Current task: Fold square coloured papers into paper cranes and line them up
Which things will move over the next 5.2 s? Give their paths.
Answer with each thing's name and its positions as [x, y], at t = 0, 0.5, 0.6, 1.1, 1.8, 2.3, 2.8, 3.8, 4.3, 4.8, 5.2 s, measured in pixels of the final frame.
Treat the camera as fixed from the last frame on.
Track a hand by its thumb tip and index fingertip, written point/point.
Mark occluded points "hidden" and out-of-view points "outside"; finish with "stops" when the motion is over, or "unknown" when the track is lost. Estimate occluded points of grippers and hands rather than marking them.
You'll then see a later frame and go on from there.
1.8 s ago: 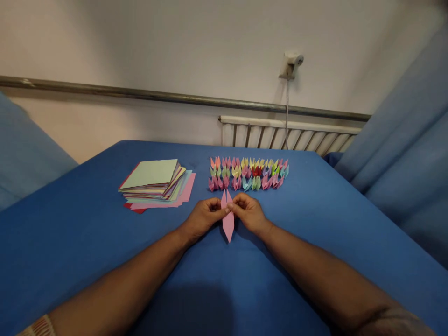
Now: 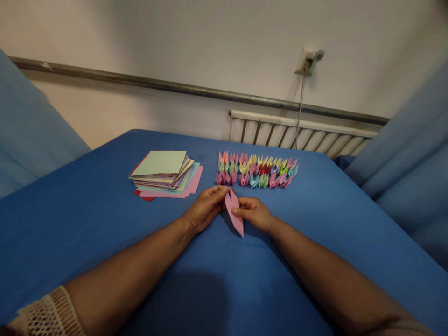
pink origami paper crane: [234, 212] [235, 209] [237, 205] [234, 202] [236, 199] [236, 200] [234, 205] [236, 207] [234, 201] [233, 190] [232, 195]
left hand: [230, 190]/[233, 193] [225, 183]/[227, 187] [231, 189]/[233, 191] [235, 195]/[229, 192] [238, 201]/[236, 193] [237, 196]/[232, 199] [237, 198]/[232, 194] [240, 204]/[235, 200] [237, 197]/[228, 198] [239, 198]/[234, 199] [234, 193]/[234, 198]
right hand: [231, 211]/[230, 211] [231, 210]/[232, 210] [234, 203]/[234, 205] [236, 197]/[239, 206] [241, 196]/[239, 195] [236, 197]/[242, 197] [234, 201]/[241, 203] [243, 191]/[243, 204] [235, 200]/[240, 201] [235, 208]/[231, 203] [235, 199]/[238, 200]

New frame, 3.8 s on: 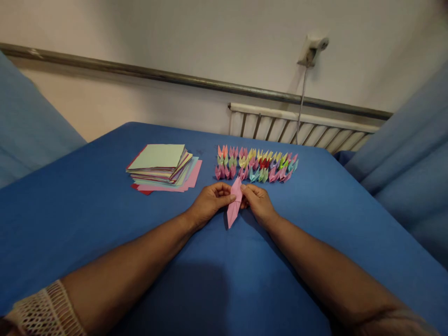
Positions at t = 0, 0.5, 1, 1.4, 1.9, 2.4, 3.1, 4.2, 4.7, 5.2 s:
pink origami paper crane: [234, 202] [232, 195] [231, 185] [230, 190] [232, 193] [233, 194] [234, 193] [230, 194] stops
left hand: [238, 199]/[233, 195] [235, 191]/[226, 192] [237, 192]/[233, 193] [232, 187]/[232, 192] [236, 192]/[234, 193] [236, 194]/[230, 188] [232, 191]/[227, 190] stops
right hand: [241, 186]/[241, 199] [233, 195]/[238, 196] [233, 202]/[229, 197] [234, 194]/[236, 195] [234, 192]/[239, 198] [236, 192]/[240, 192] [236, 192]/[239, 190] [231, 196]/[236, 209] [239, 196]/[229, 188] [234, 198]/[236, 189]

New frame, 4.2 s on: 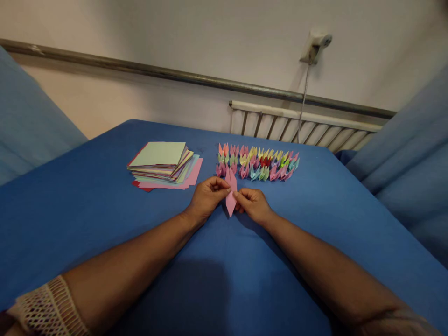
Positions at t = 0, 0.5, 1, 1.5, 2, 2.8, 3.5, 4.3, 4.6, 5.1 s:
pink origami paper crane: [231, 192] [229, 190] [229, 190] [231, 191] [236, 192] [233, 183] [232, 184] [233, 184] stops
left hand: [233, 190]/[227, 188] [233, 189]/[229, 187] [232, 188]/[228, 186] [235, 191]/[229, 190] [237, 196]/[236, 187] [235, 191]/[229, 182] [236, 193]/[230, 188] [236, 190]/[229, 192] [238, 191]/[232, 194] [239, 191]/[233, 193]
right hand: [232, 194]/[236, 207] [240, 194]/[230, 186] [234, 195]/[237, 187] [234, 193]/[239, 192] [240, 190]/[240, 188] [235, 192]/[242, 189] [236, 192]/[237, 190] [233, 191]/[238, 192] [237, 190]/[240, 195] [238, 188]/[241, 193]

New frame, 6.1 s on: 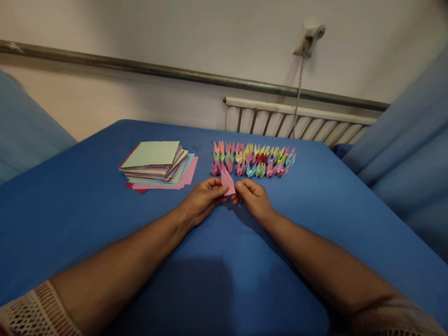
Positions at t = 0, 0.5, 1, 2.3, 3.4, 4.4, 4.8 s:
right hand: [236, 184]/[234, 193] [232, 188]/[232, 195] [231, 188]/[232, 194] [234, 190]/[236, 192] [230, 192]/[234, 190] [232, 189]/[235, 189] [236, 189]/[234, 187]

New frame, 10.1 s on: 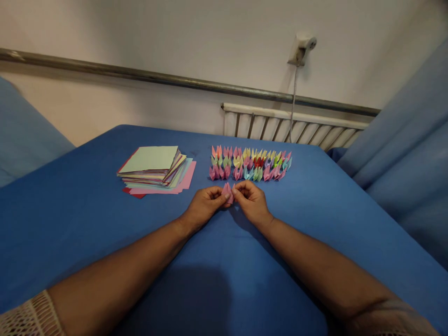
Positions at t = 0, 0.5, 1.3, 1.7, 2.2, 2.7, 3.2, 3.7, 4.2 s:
pink origami paper crane: [227, 195] [227, 198] [228, 205] [231, 203] [230, 203] [227, 199] stops
left hand: [233, 194]/[231, 200] [232, 200]/[232, 205] [233, 209]/[232, 216] [236, 205]/[232, 211] [237, 205]/[233, 207] [236, 199]/[234, 199] [231, 194]/[232, 195] stops
right hand: [232, 191]/[234, 192] [233, 195]/[229, 193] [231, 198]/[229, 201] [231, 199]/[230, 199] [235, 190]/[233, 188] [233, 190]/[232, 197] [231, 192]/[231, 191] stops

